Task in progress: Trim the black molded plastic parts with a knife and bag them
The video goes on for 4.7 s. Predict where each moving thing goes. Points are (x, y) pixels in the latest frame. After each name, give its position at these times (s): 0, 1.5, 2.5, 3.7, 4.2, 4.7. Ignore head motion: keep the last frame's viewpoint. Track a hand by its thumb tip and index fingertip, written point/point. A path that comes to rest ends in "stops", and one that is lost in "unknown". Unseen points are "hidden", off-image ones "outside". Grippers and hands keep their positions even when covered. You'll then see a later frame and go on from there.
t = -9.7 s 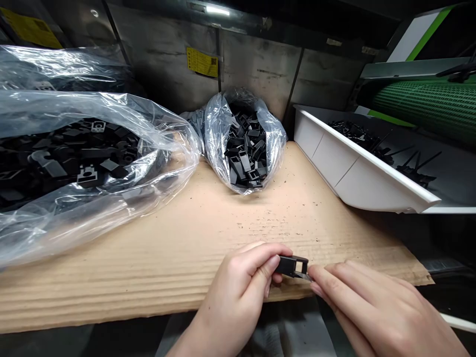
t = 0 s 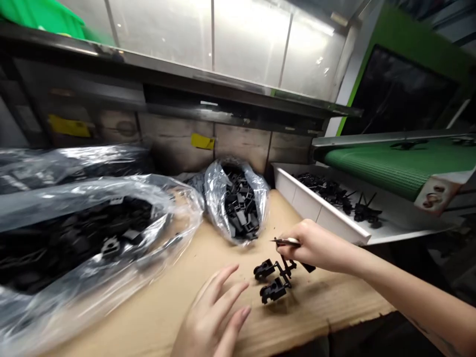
small metal trimming knife: (285, 242) (352, 289) hidden (315, 309) (310, 315) (302, 306)
black plastic latch block: (273, 291) (262, 305) (282, 307) (285, 305) (277, 296) (280, 306)
flat black plastic lever with slot: (307, 266) (311, 283) stops
black plastic sprue with stem: (286, 266) (324, 253) (325, 258) stops
left hand: (242, 308)/(247, 287) (254, 323)/(258, 293) (287, 314)/(292, 313) (286, 317)/(295, 298) (278, 299)/(276, 285) (283, 309)/(293, 300)
right hand: (276, 251)/(285, 256) (356, 273)/(332, 263) unknown

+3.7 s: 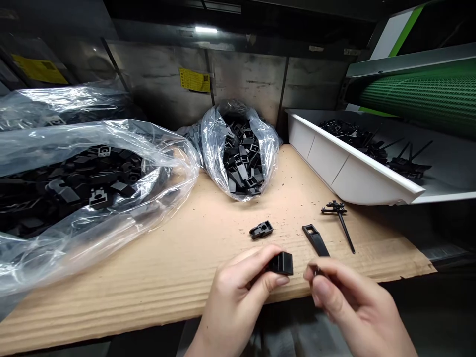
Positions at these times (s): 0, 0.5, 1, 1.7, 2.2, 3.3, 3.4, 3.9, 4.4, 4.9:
small metal trimming knife: (317, 272) (311, 275) (301, 265) (301, 287) (306, 280) (314, 278) (312, 277) (308, 286) (314, 292) (313, 320)
black plastic latch block: (281, 264) (271, 255) (275, 264) (282, 277) (278, 267) (286, 275) (289, 278) (294, 288) stops
left hand: (282, 275)/(293, 259) (273, 259)/(273, 244) (278, 267)/(291, 260) (282, 274)/(300, 275) (278, 270)/(287, 261) (270, 275)/(296, 270) (270, 278)/(296, 271) (277, 283)/(301, 281) (284, 281)/(306, 285) (282, 278)/(307, 281)
right hand: (299, 277)/(294, 290) (315, 282)/(301, 279) (308, 275)/(293, 265) (301, 294)/(292, 309) (312, 296)/(294, 271) (321, 285)/(310, 293) (318, 286)/(309, 299) (306, 284)/(316, 318) (307, 284)/(316, 323) (309, 314)/(317, 356)

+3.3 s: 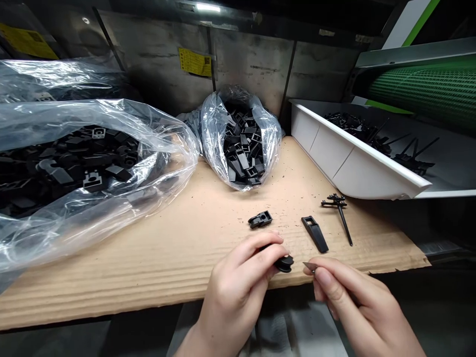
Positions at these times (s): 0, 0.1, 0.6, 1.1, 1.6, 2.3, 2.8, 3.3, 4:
small metal trimming knife: (312, 268) (309, 267) (305, 275) (310, 281) (308, 307) (315, 270) (331, 251) (343, 237) (297, 268)
black plastic latch block: (283, 264) (287, 266) (291, 276) (293, 277) (293, 274) (278, 260) hidden hidden hidden
black plastic latch block: (260, 219) (260, 219) (260, 219) (260, 219) (260, 219) (260, 219) (260, 219) (266, 221) (278, 255)
left hand: (267, 264)/(294, 259) (267, 266)/(294, 260) (274, 271)/(299, 269) (281, 269)/(304, 273) (280, 267)/(304, 270) (274, 248)/(292, 260) (100, 140)/(105, 134) (266, 232)/(266, 221) (280, 265)/(293, 252)
right hand: (318, 275)/(307, 282) (315, 275)/(306, 287) (303, 272)/(311, 305) (304, 273)/(310, 310) (305, 301)/(310, 341) (314, 287)/(300, 265) unknown

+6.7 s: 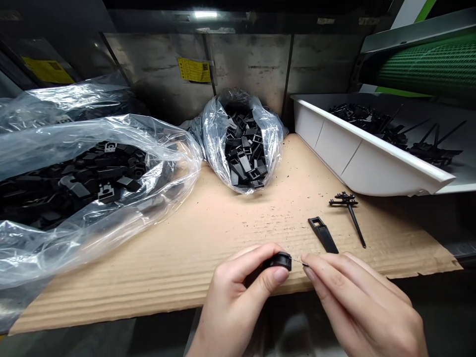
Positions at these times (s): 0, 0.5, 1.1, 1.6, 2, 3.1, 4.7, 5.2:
small metal trimming knife: (304, 264) (301, 271) (303, 281) (318, 317) (312, 283) (315, 293) hidden (396, 289)
black plastic latch block: (278, 262) (281, 270) (284, 276) (288, 281) (295, 285) (279, 270) hidden hidden
flat black plastic lever with slot: (323, 235) (323, 235) (323, 235) (323, 235) (323, 235) (323, 235) (329, 246) (319, 289)
left hand: (284, 270)/(290, 263) (287, 272)/(298, 273) (289, 281)/(305, 279) (286, 282)/(303, 279) (278, 287)/(296, 278) (276, 246)/(288, 277) (330, 246)/(330, 240) (303, 280)/(312, 311)
right hand: (319, 276)/(301, 267) (310, 281)/(296, 293) (308, 288)/(303, 312) (314, 324)/(304, 332) (324, 294)/(308, 301) (323, 301)/(303, 301) unknown

